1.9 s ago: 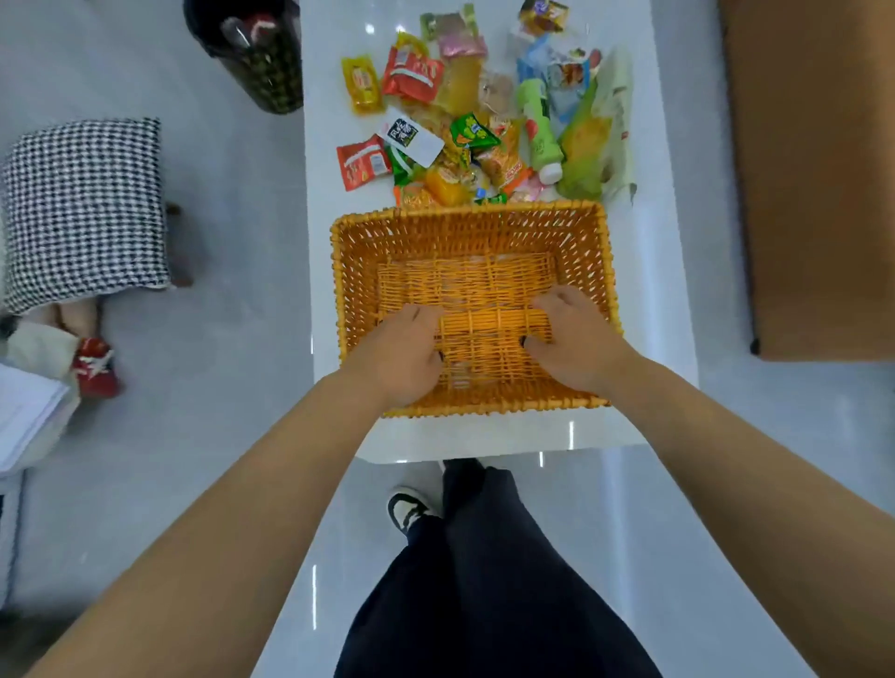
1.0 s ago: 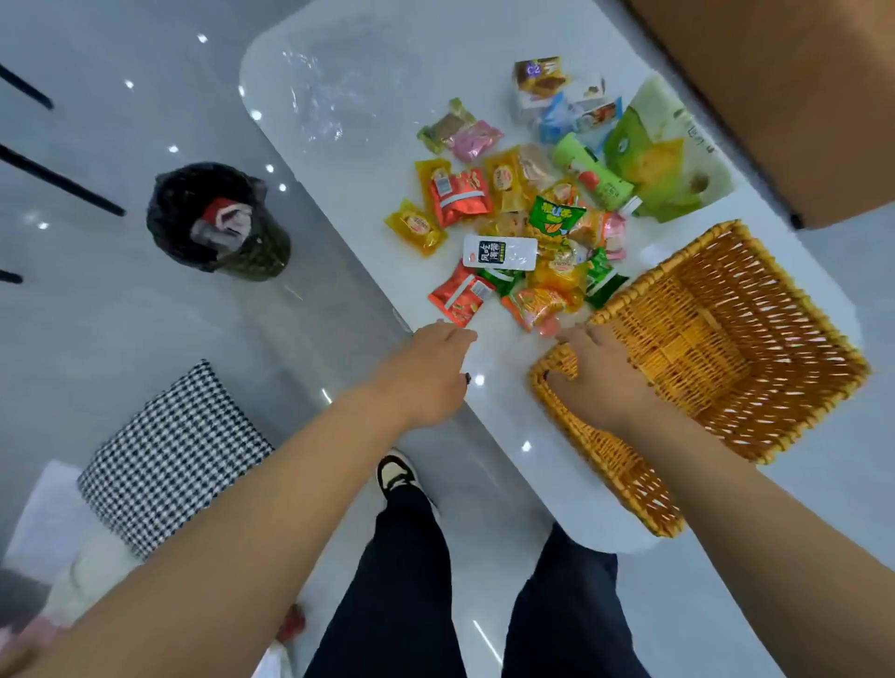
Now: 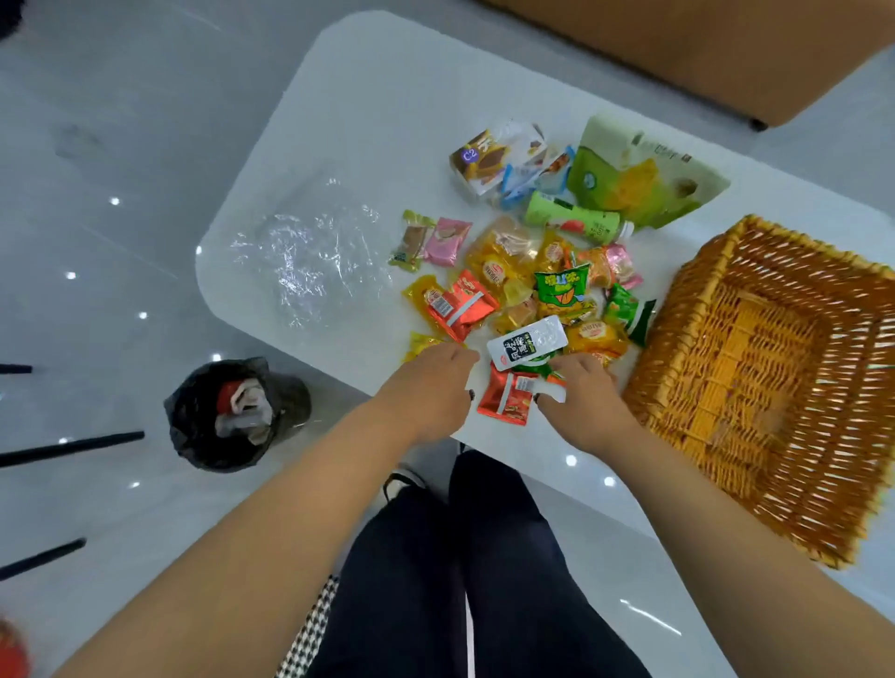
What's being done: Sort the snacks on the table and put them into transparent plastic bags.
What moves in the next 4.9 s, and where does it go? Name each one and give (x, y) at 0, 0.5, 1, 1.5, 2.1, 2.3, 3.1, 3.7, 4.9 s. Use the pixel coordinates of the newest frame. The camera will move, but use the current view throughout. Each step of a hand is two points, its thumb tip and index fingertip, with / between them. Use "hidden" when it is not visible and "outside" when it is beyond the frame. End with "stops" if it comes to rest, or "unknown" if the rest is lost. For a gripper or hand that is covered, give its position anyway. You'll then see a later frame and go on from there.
clear plastic bag with white lettering: (310, 254) (310, 254) (310, 254) (310, 254) (310, 254) (310, 254) (310, 254) (310, 254) (428, 381)
left hand: (469, 385)/(475, 344) (433, 426)/(458, 382) (407, 453)/(432, 405) (455, 435)/(456, 391) (448, 444)/(454, 396) (446, 447)/(450, 408) (388, 508)/(382, 466) (354, 425)/(342, 393) (378, 472)/(374, 413)
right hand: (538, 394)/(550, 358) (511, 467)/(544, 433) (482, 494)/(516, 468) (487, 443)/(527, 424) (488, 447)/(530, 427) (490, 464)/(524, 438) (433, 517)/(460, 488) (432, 472)/(456, 444) (451, 451)/(452, 437)

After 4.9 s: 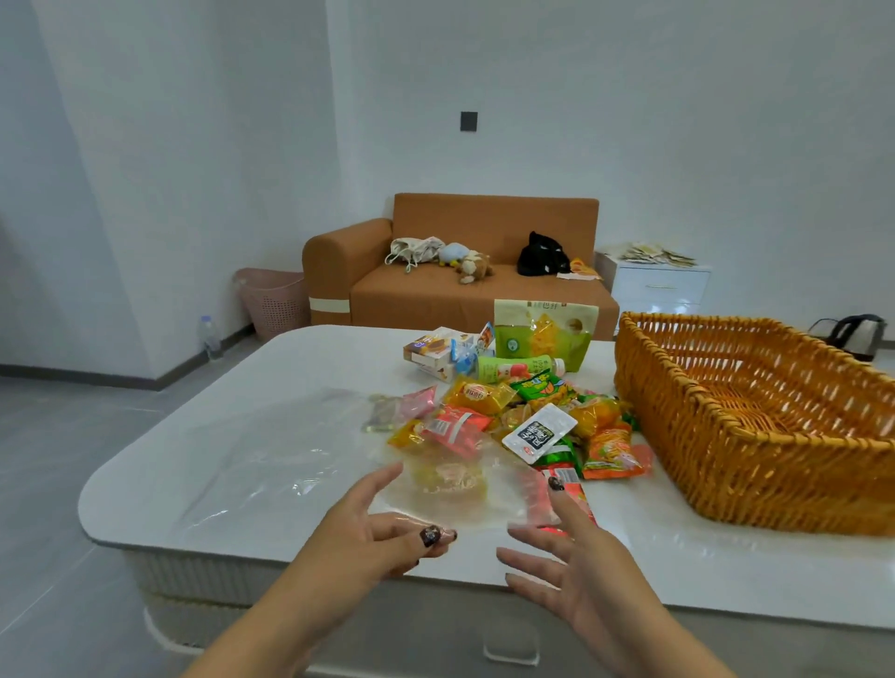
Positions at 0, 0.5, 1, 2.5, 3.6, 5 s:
clear plastic bag with white lettering: (454, 496) (491, 572) (460, 603) (491, 647) (470, 630) (584, 597)
left hand: (444, 554)/(410, 471) (431, 513)/(378, 490) (457, 561)/(472, 539) (457, 532)/(469, 544) (457, 491)/(451, 465) outside/(435, 471)
right hand: (538, 489)/(526, 505) (596, 563)/(569, 521) (631, 515)/(646, 467) (540, 564)/(533, 620) (519, 619)/(508, 629) (516, 599)/(482, 532)

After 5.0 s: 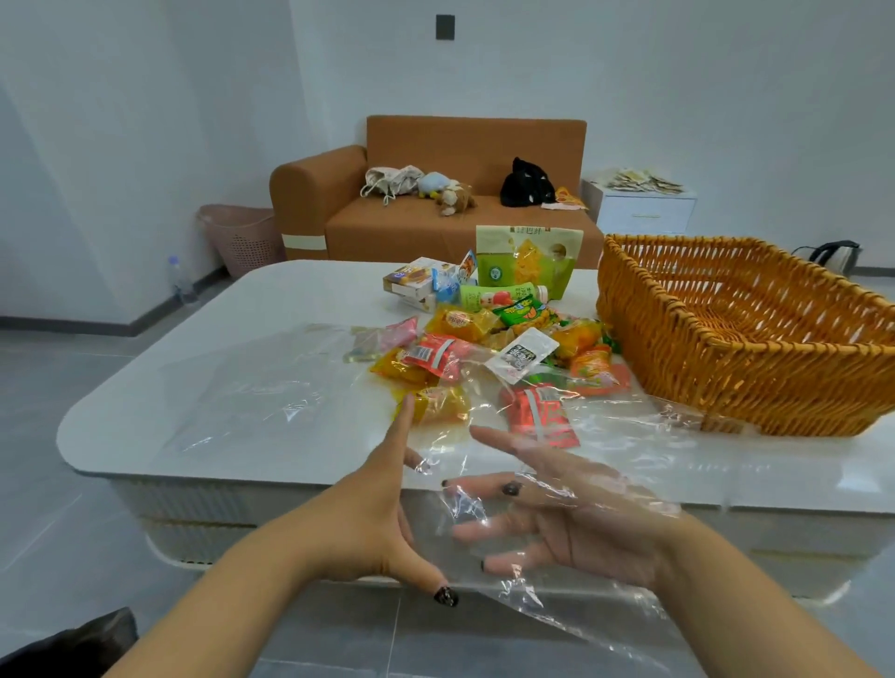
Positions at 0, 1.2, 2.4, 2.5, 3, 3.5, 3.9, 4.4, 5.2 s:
clear plastic bag with white lettering: (559, 496) (481, 465) (306, 282) (311, 280) (328, 266) (347, 270) (352, 262) (385, 304) (444, 354)
red snack packet: (438, 355) (438, 355) (429, 346) (413, 333) (383, 330) stops
yellow wrapped bread: (435, 404) (435, 404) (435, 404) (435, 404) (435, 404) (412, 413) (473, 378) (616, 336) (506, 377)
yellow wrapped bread: (399, 366) (399, 366) (399, 366) (399, 366) (409, 353) (421, 390) (493, 354) (672, 316) (570, 378)
left hand: (457, 591)/(414, 386) (385, 545)/(366, 371) (288, 325)/(257, 361) (300, 321)/(264, 356) (316, 316)/(291, 347) (332, 318)/(315, 349) (337, 315)/(319, 348) (364, 373)/(299, 344) (327, 369)/(367, 416)
right hand: (496, 494)/(463, 438) (481, 394)/(406, 437) (434, 350)/(448, 353) (424, 338)/(426, 339) (410, 370)/(416, 354) (414, 425)/(424, 386) (462, 391)/(474, 384) (597, 376)/(611, 301) (520, 426)/(523, 386)

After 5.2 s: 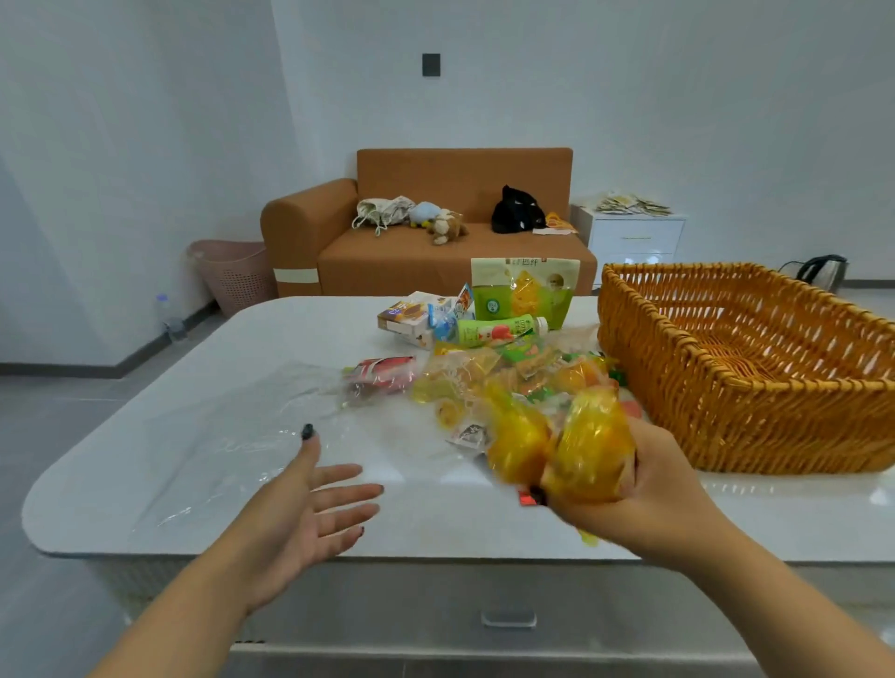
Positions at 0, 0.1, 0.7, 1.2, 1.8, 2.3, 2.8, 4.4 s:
clear plastic bag with white lettering: (447, 412) (463, 422) (445, 465) (441, 484) (444, 460) (482, 482) (473, 471) (518, 597)
yellow wrapped bread: (517, 438) (492, 504) (487, 611) (474, 666) (617, 465) (636, 472) (601, 472) (530, 639)
yellow wrapped bread: (593, 447) (567, 521) (569, 649) outside (774, 498) (761, 513) (709, 491) (760, 543)
left hand: (319, 431)/(365, 477) (299, 428)/(370, 497) (334, 511)/(365, 475) (301, 485)/(348, 466) (255, 484)/(310, 434) (313, 468)/(356, 441) (340, 474)/(371, 440) (474, 656)/(487, 612)
right hand: (538, 499)/(538, 454) (529, 542)/(524, 484) (543, 649)/(510, 552) outside/(505, 600) (637, 543)/(622, 421) (742, 541)/(591, 461) (677, 530)/(562, 471) (800, 614)/(676, 527)

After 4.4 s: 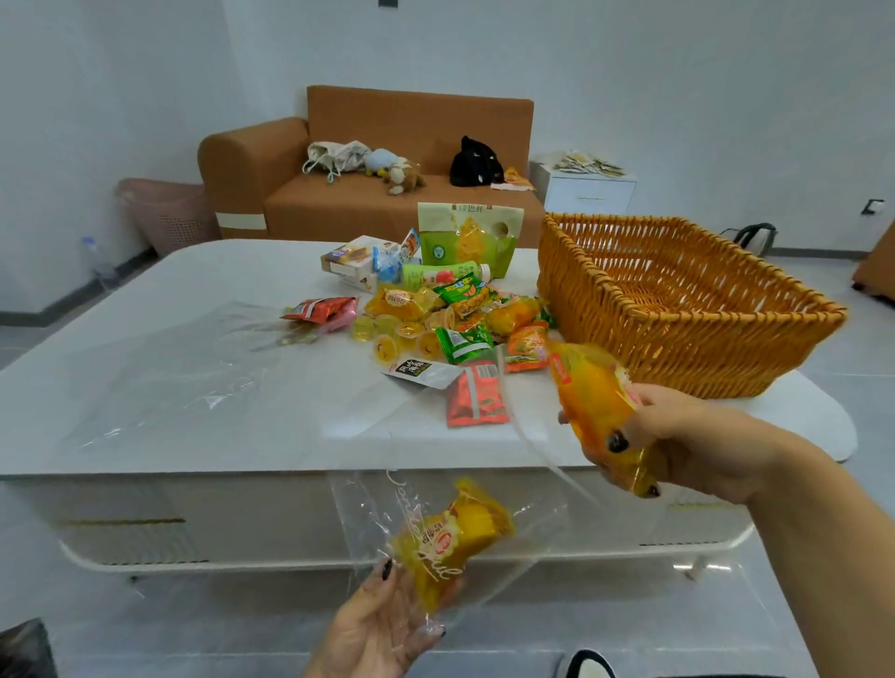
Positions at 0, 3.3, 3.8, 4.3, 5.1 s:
clear plastic bag with white lettering: (441, 503) (457, 486) (450, 481) (418, 416) (259, 322)
yellow wrapped bread: (450, 538) (376, 526) (365, 537) (336, 479) (250, 375)
yellow wrapped bread: (601, 412) (381, 437) (364, 452) (329, 412) (197, 341)
yellow wrapped bread: (403, 302) (403, 302) (403, 302) (403, 302) (385, 294)
left hand: (398, 551)/(412, 517) (362, 445)/(383, 441) (344, 436)/(379, 449) (310, 393)/(340, 411) (183, 321)/(217, 331)

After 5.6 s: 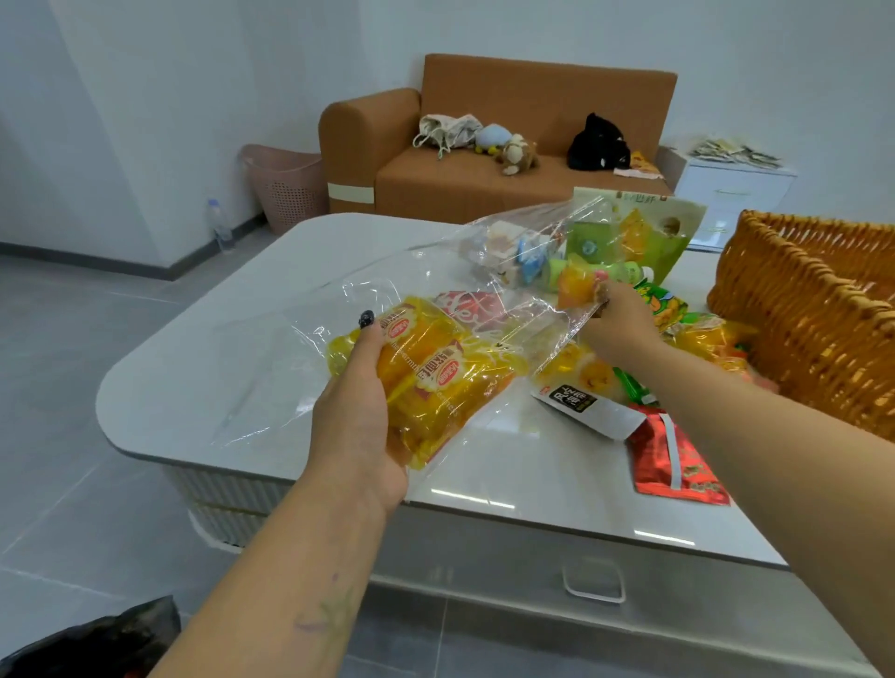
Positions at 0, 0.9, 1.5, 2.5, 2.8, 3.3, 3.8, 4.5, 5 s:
clear plastic bag with white lettering: (468, 322) (566, 407) (645, 507) (671, 525) (680, 553) (697, 534) (732, 577) (764, 592) (765, 605)
yellow wrapped bread: (450, 384) (492, 486) (532, 558) (586, 598) (595, 617) (615, 608) (645, 659) (650, 674) outside
yellow wrapped bread: (396, 335) (478, 397) (547, 466) (579, 498) (588, 515) (595, 523) (623, 555) (635, 561) (634, 573)
yellow wrapped bread: (578, 284) outside outside (735, 459) (735, 468) (691, 465) (683, 474) (700, 482) (682, 489)
left hand: (384, 312)/(407, 327) (459, 376)/(487, 392) (538, 446)/(542, 451) (577, 474)/(564, 426) (585, 489)/(579, 434) (627, 488)/(572, 433) (651, 500)/(613, 451) (657, 502)/(623, 458) (659, 505)/(613, 464)
right hand: (569, 314)/(581, 307) (884, 427)/(807, 450) (795, 522)/(754, 465) (772, 497)/(701, 422) (770, 483)/(688, 421) (736, 499)/(688, 420) (699, 467)/(683, 447) (699, 501)/(712, 472) (687, 508)/(688, 501)

